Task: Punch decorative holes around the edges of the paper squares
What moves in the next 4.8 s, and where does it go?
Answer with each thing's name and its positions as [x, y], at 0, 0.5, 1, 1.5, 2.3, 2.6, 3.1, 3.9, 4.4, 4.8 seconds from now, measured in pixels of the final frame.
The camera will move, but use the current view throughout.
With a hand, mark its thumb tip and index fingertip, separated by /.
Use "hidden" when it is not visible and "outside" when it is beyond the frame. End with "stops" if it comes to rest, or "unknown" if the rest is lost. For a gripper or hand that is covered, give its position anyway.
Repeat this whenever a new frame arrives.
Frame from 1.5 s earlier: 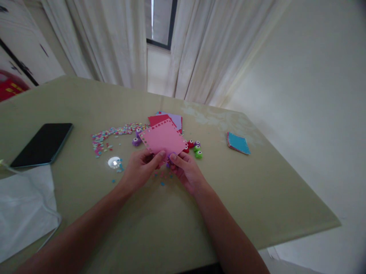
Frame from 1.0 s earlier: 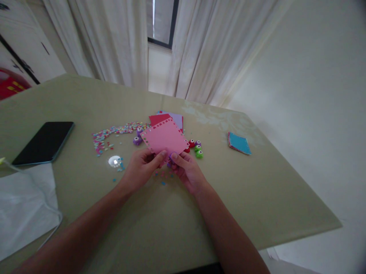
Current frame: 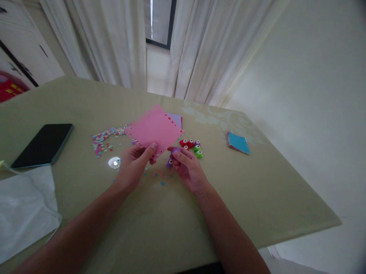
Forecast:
pink paper square: [154, 131] [141, 123] [121, 116] [132, 119] [164, 138] [168, 141] [169, 142] [171, 142] stops
purple craft punch: [175, 153] [189, 151] hidden hidden hidden hidden hidden hidden hidden hidden
red craft punch: hidden [152, 140] [152, 140] [157, 149] [174, 155] stops
left hand: [157, 145]/[156, 155] [144, 139]/[146, 143] [131, 130]/[132, 138] [137, 133]/[139, 141] [160, 151]/[161, 154] [163, 154]/[163, 159] stops
right hand: [172, 153]/[171, 150] [185, 148]/[188, 145] [173, 147]/[174, 143] [160, 152]/[157, 146] [170, 156]/[171, 157] [172, 155]/[172, 158] [175, 154]/[174, 157] [176, 151]/[175, 158] [178, 150]/[176, 158] [175, 153]/[175, 159]

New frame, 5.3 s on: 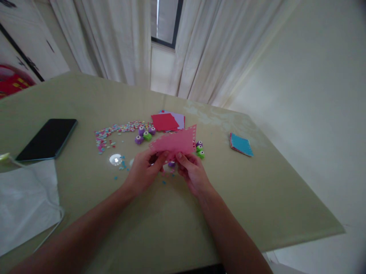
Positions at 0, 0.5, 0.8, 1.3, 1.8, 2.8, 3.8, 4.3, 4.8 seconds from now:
pink paper square: [175, 142] [166, 135] [154, 127] [145, 122] [116, 112] [149, 120] [161, 132] [163, 135] [164, 136]
red craft punch: [178, 156] [189, 150] [201, 157] [194, 160] [194, 160] [194, 161] hidden hidden hidden
purple craft punch: [138, 139] [138, 139] [138, 139] [138, 139] [138, 139] [161, 163] [178, 155] stops
left hand: [168, 154]/[166, 160] [161, 148]/[163, 150] [154, 142]/[154, 149] [147, 138]/[148, 146] [127, 128]/[128, 137] [157, 140]/[149, 146] [166, 150]/[164, 154] [167, 152]/[165, 158] [167, 152]/[165, 158]
right hand: [176, 153]/[175, 158] [189, 147]/[185, 151] [190, 158]/[195, 159] [192, 162]/[193, 161] [169, 164]/[167, 157] [160, 164]/[159, 159] [167, 160]/[170, 152] [168, 160]/[172, 150] [168, 159]/[173, 150]

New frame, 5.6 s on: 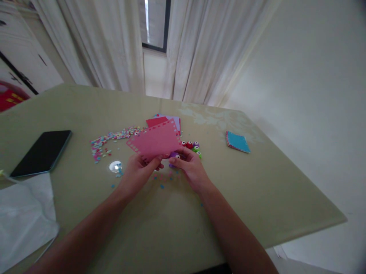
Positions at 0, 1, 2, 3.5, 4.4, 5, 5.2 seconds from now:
pink paper square: [157, 140] [160, 142] [160, 142] [113, 126] [117, 131] [144, 136] [146, 137]
purple craft punch: [174, 157] [171, 157] [170, 158] hidden [196, 160] hidden hidden
green craft punch: [142, 141] [142, 141] [142, 141] [142, 141] [157, 167] [173, 155] [171, 157]
left hand: [165, 156]/[163, 159] [167, 159]/[162, 168] [168, 160]/[164, 167] [129, 142]/[134, 147] [141, 143]/[144, 144] [156, 151]/[155, 155] [158, 152]/[158, 154]
right hand: [168, 160]/[171, 152] [170, 156]/[171, 159] [167, 157]/[168, 159] [194, 156]/[199, 157] [158, 169]/[155, 161] [172, 154]/[170, 150] [165, 163]/[169, 151]

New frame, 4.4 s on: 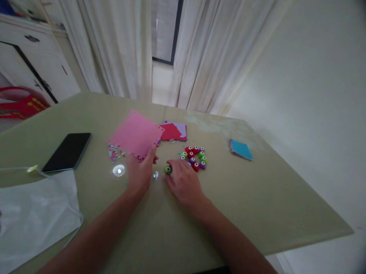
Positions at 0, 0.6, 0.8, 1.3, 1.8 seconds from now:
pink paper square: [136, 135] [158, 140] [160, 141] [164, 144] [168, 147]
green craft punch: [168, 169] [184, 158] [182, 159] [184, 159] [185, 158]
left hand: [156, 146]/[157, 147] [167, 154]/[166, 157] [170, 155]/[168, 157] [174, 158]/[172, 162] [177, 160]/[175, 163]
right hand: [168, 171]/[166, 163] [182, 157]/[179, 154] [176, 165]/[179, 155] [177, 164]/[179, 158] [182, 160]/[182, 160]

